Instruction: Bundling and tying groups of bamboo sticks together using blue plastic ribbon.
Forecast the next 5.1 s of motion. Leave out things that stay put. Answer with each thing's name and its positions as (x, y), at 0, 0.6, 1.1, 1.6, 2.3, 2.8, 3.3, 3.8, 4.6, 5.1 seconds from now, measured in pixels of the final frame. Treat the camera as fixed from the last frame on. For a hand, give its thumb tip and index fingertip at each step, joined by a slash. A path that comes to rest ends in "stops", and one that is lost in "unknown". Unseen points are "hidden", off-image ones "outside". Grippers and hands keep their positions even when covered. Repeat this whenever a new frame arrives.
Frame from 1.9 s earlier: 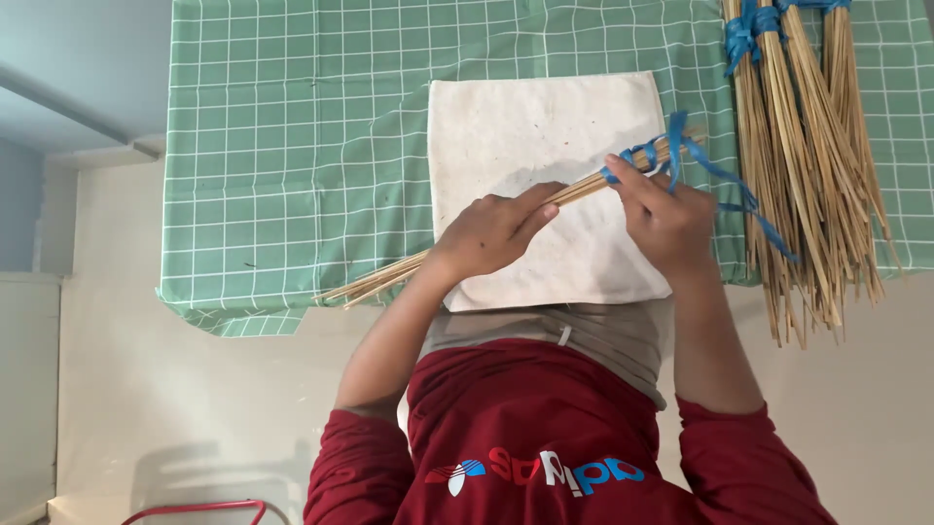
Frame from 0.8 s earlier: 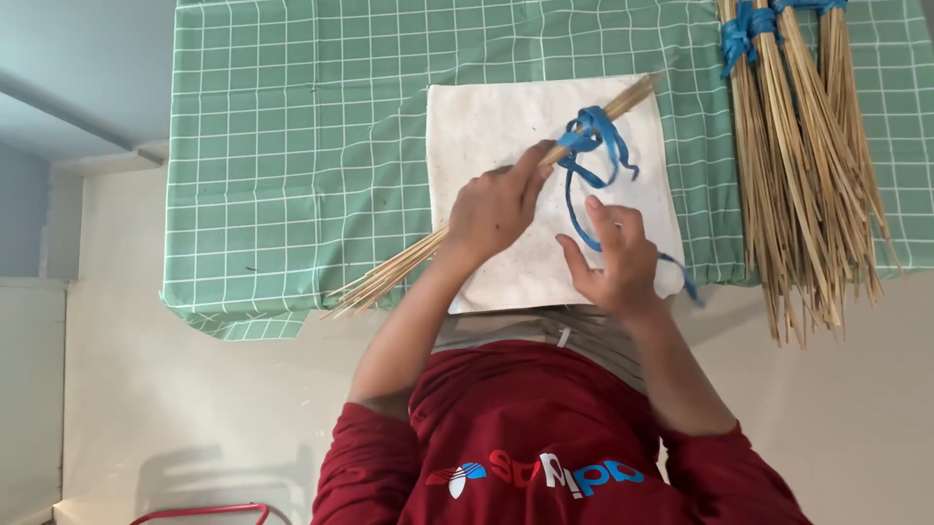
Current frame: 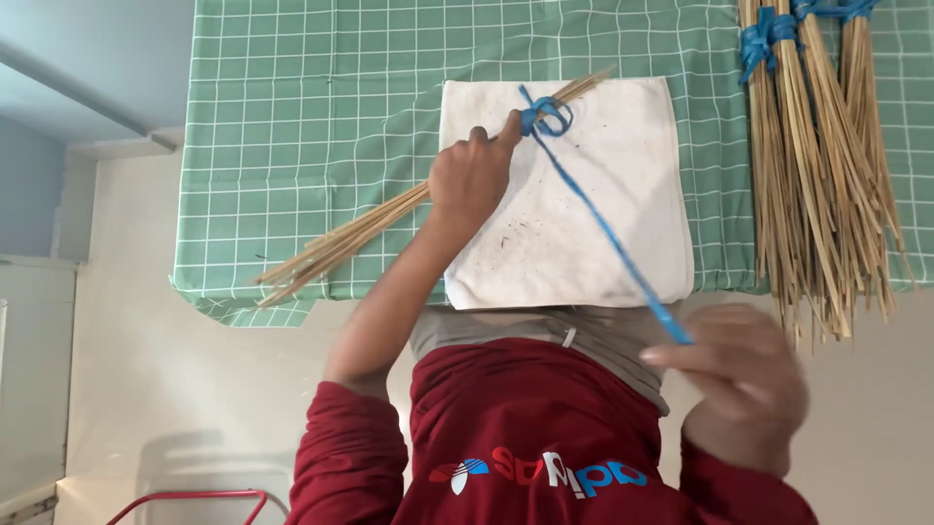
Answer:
bundle of bamboo sticks: (435, 190) (426, 185) (452, 201) (510, 185) (445, 220) (500, 219) (474, 222) (430, 221) (435, 214) (421, 217)
blue plastic ribbon: (552, 153) (562, 180) (582, 159) (574, 160) (592, 206) (596, 186) (586, 169) (555, 170) (552, 193) (551, 184)
left hand: (495, 146)/(509, 111) (489, 151)/(509, 119) (523, 167)/(552, 144) (540, 164)/(548, 150) (578, 231)/(534, 228) (576, 205)/(577, 167) (535, 202)/(522, 171) (514, 203)/(502, 183) (514, 199)/(517, 213) (506, 199)/(508, 211)
right hand: (671, 364)/(652, 360) (826, 317)/(838, 290) (652, 148)/(659, 125) (584, 203)/(576, 191) (622, 180)/(630, 171) (582, 236)/(582, 235) (690, 215)/(681, 197) (606, 201)/(646, 150) (644, 167)/(583, 184) (688, 161)/(635, 167)

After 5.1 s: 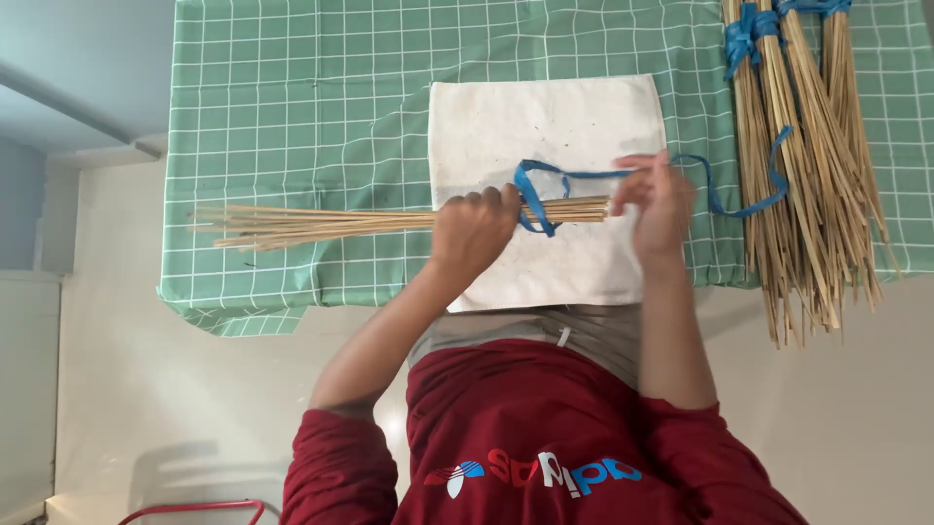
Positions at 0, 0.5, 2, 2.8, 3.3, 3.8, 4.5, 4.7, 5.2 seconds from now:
bundle of bamboo sticks: (409, 220) (410, 231) (469, 212) (444, 220) (453, 226) (479, 215) (473, 223) (485, 229) (494, 220)
blue plastic ribbon: (537, 182) (549, 197) (591, 176) (587, 178) (577, 183) (561, 195) (558, 201) (565, 221) (581, 211)
left hand: (493, 199)/(495, 211) (501, 233)/(489, 213) (564, 203)/(575, 178) (556, 215)/(549, 208) (554, 204)/(533, 195) (565, 213)/(534, 198) (560, 211)/(531, 202) (569, 232)/(542, 215) (579, 221)/(547, 207)
right hand: (671, 154)/(620, 162) (723, 146)/(715, 127) (574, 207)/(570, 205) (607, 150)/(600, 141) (624, 148)/(663, 99) (621, 209)/(637, 215) (567, 283)/(576, 281) (619, 210)/(628, 220) (575, 281)/(573, 290)

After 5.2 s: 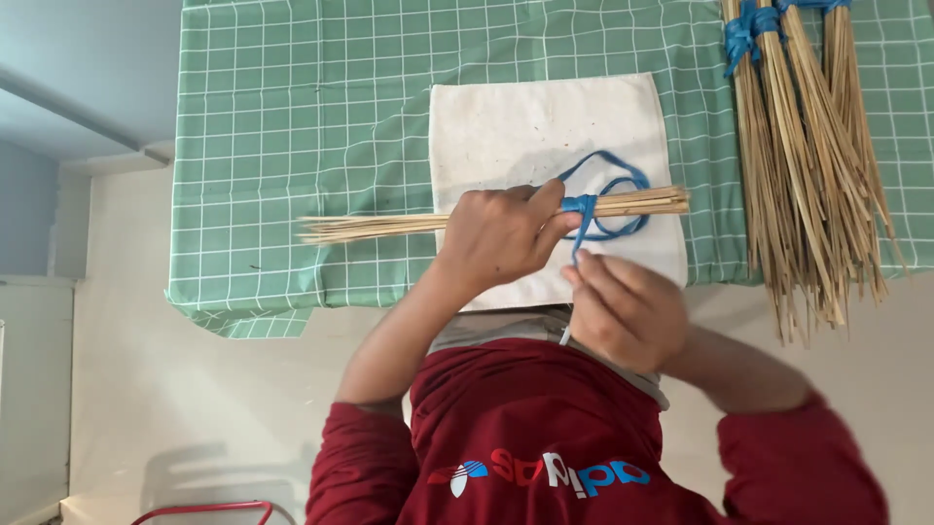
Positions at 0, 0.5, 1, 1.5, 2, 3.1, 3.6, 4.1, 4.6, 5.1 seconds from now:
bundle of bamboo sticks: (493, 217) (426, 198) (431, 218) (429, 211) (414, 203) (439, 203) (416, 198) (399, 187) (501, 85) (421, 139)
blue plastic ribbon: (581, 207) (583, 227) (563, 189) (559, 203) (559, 200) (589, 200) (576, 197) (569, 213) (584, 199) (557, 223)
left hand: (578, 217)/(546, 204) (570, 226)/(537, 212) (542, 194)/(576, 166) (538, 204)/(583, 188) (530, 191)/(573, 173) (550, 204)/(572, 182) (548, 196)/(558, 184) (549, 203)/(529, 207) (556, 231)/(542, 204) (554, 186)/(558, 180)
right hand: (576, 278)/(573, 287) (597, 205)/(618, 190) (580, 202)/(575, 218) (587, 209)/(599, 200) (575, 207)/(580, 185) (585, 211)/(639, 199) (572, 197)/(587, 196) (576, 223)/(544, 218) (576, 207)/(585, 186) (563, 236)/(545, 231)

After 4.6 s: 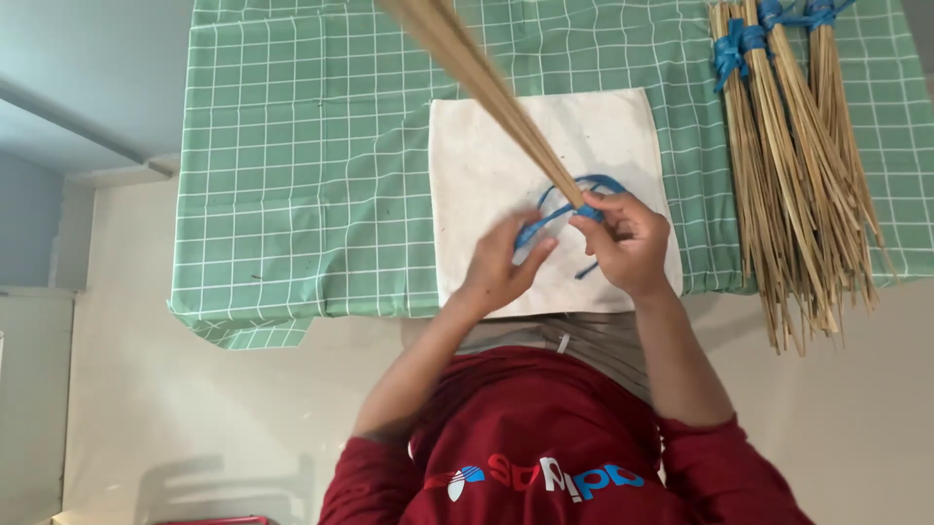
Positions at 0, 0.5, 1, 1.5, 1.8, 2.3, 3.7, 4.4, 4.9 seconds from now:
bundle of bamboo sticks: (499, 102) (423, 153) (465, 126) (535, 110) (574, 117) (560, 116) (442, 153) (499, 129) (530, 125)
blue plastic ribbon: (581, 210) (554, 234) (570, 229) (574, 224) (597, 193) (585, 231) (565, 139) (544, 201) (576, 237)
left hand: (554, 242)/(540, 215) (550, 198)/(555, 192) (544, 305)/(525, 306) (551, 246)/(567, 260) (544, 260)/(548, 228) (571, 267)/(571, 268) (549, 184)/(605, 166) (537, 226)/(499, 185) (545, 219)/(548, 242)
right hand: (572, 218)/(582, 198) (560, 246)/(543, 242) (556, 240)/(563, 209) (596, 240)/(596, 211) (615, 233)/(618, 201) (608, 236)/(619, 222) (547, 262)/(567, 213) (578, 260)/(568, 236) (593, 268)/(588, 230)

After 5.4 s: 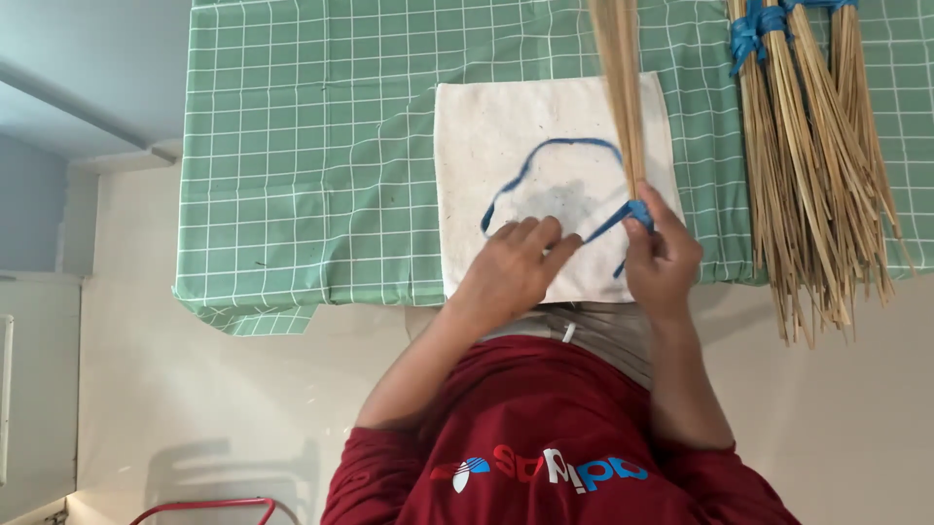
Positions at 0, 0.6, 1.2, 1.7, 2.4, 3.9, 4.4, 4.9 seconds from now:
bundle of bamboo sticks: (625, 102) (454, 154) (483, 132) (657, 103) (433, 155) (530, 126) (466, 179) (411, 187)
blue plastic ribbon: (613, 219) (547, 160) (564, 251) (615, 215) (547, 232) (561, 241) (503, 221) (530, 233)
left hand: (568, 238)/(575, 241) (572, 217)/(585, 216) (504, 231)/(525, 242) (544, 251)/(551, 250) (563, 160)/(567, 171) (535, 239)/(544, 215) (473, 184)/(465, 185) (537, 191)/(562, 170)
right hand: (632, 216)/(643, 181) (559, 257)/(545, 256) (571, 264)/(563, 235) (659, 208)/(706, 160) (543, 267)/(542, 246) (579, 250)/(577, 222) (547, 268)/(551, 225) (531, 274)/(519, 245)

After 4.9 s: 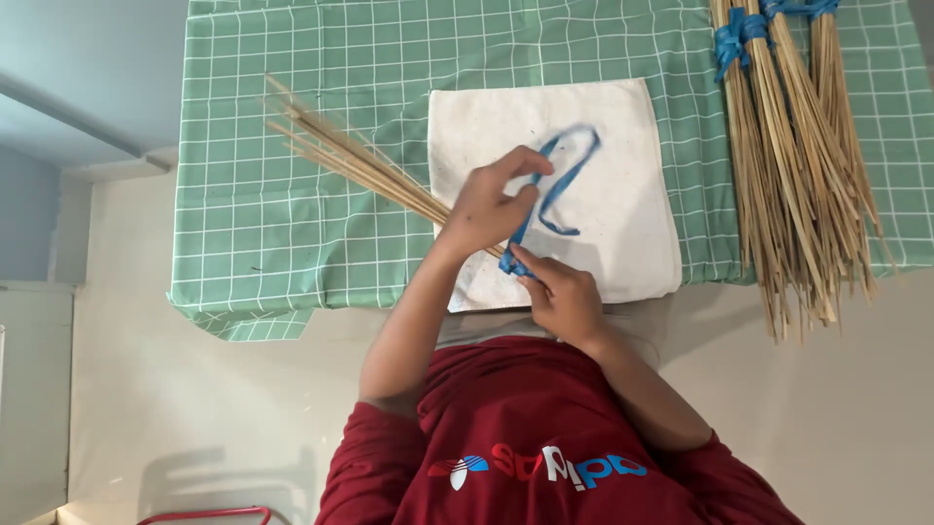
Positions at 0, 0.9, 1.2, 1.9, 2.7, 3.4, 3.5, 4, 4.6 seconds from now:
bundle of bamboo sticks: (401, 190) (656, 109) (522, 127) (434, 153) (483, 144) (570, 144) (566, 143) (517, 150) (463, 168)
blue plastic ribbon: (521, 233) (599, 203) (525, 196) (544, 192) (555, 254) (589, 234) (584, 231) (576, 240) (559, 264)
left hand: (526, 192)/(550, 170) (498, 238)/(509, 249) (457, 185)/(481, 170) (559, 224)/(564, 212) (534, 222)/(534, 252) (558, 239)/(560, 249) (553, 237)/(554, 207) (576, 261)/(589, 224) (552, 264)/(565, 240)
right hand: (523, 274)/(510, 246) (656, 208)/(696, 159) (580, 246)/(576, 214) (546, 260)/(560, 246) (576, 282)/(584, 265) (603, 249)/(608, 232) (604, 245)/(601, 229) (597, 241)/(595, 247) (579, 255)/(580, 248)

